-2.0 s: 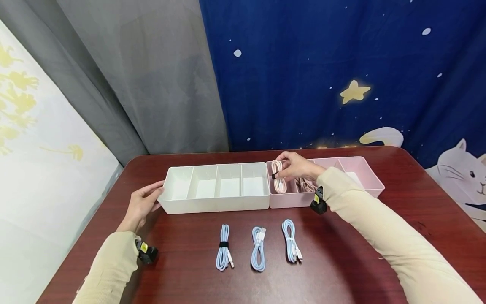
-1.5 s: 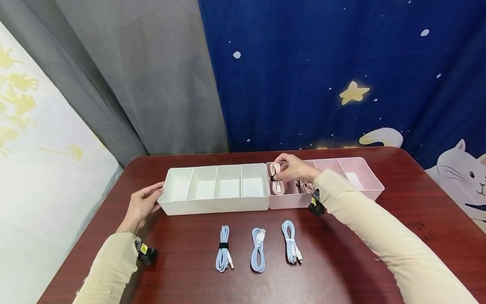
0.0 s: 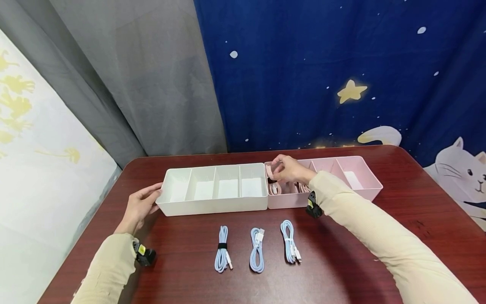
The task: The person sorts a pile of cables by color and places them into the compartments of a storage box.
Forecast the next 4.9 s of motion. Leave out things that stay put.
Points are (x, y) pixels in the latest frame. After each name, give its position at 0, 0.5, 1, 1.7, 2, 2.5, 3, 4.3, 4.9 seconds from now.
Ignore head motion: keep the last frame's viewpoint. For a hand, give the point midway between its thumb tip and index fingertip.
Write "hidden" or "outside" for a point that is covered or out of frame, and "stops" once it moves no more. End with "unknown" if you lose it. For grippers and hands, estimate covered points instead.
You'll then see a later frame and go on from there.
right hand: (269, 172) (271, 169) (272, 170) (276, 174) (278, 181) (278, 197) (280, 215) (283, 227) (284, 228)

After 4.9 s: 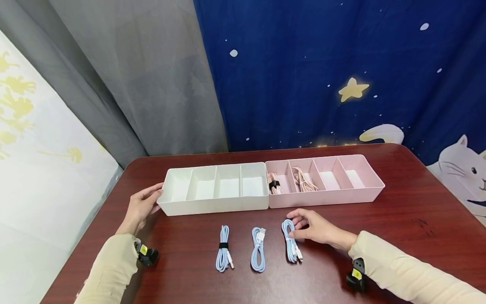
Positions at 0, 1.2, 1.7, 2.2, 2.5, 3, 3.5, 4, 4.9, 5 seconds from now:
light blue coiled cable: (291, 241) (292, 242) (292, 239) (292, 241) (292, 238) (289, 234) (286, 219) (284, 204) (269, 177) (268, 176)
right hand: (285, 228) (285, 231) (285, 230) (284, 232) (283, 229) (282, 228) (278, 213) (276, 198) (262, 170) (260, 170)

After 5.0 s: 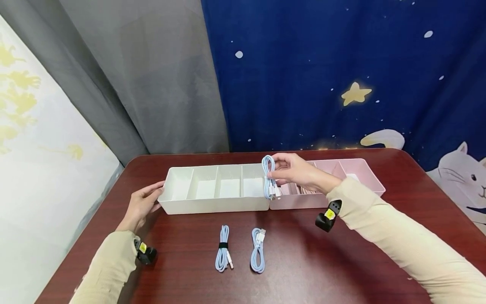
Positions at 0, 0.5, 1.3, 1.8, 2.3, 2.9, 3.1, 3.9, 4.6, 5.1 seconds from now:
light blue coiled cable: (270, 177) (266, 170) (259, 172) (256, 173) (253, 176) (252, 181) stops
right hand: (263, 171) (258, 164) (253, 165) (250, 165) (248, 168) (245, 175) (244, 175) (244, 178) stops

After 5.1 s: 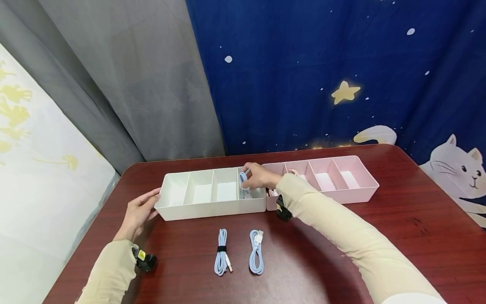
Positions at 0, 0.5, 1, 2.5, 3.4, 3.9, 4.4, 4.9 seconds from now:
right hand: (237, 181) (239, 179) (239, 175) (254, 193) (256, 223) (252, 233) (251, 237) (250, 238)

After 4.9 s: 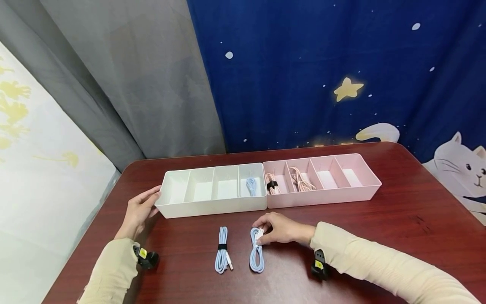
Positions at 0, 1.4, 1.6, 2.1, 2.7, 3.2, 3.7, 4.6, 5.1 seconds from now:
light blue coiled cable: (257, 250) (256, 250) (257, 251) (255, 247) (256, 244) (255, 244) (258, 241) (255, 238) (250, 227)
right hand: (251, 237) (249, 236) (249, 237) (247, 233) (246, 229) (245, 229) (246, 226) (243, 223) (238, 213)

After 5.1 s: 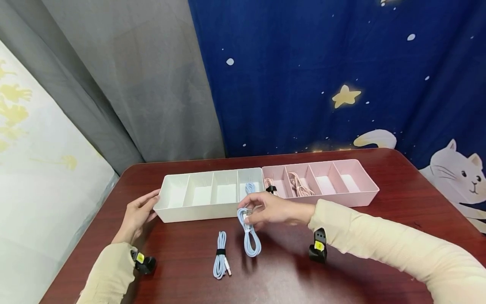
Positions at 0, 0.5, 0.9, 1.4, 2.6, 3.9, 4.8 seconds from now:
light blue coiled cable: (249, 231) (246, 222) (244, 214) (241, 201) (233, 183) (229, 181) (224, 188)
right hand: (237, 217) (233, 211) (234, 200) (232, 188) (224, 171) (221, 172) (217, 183)

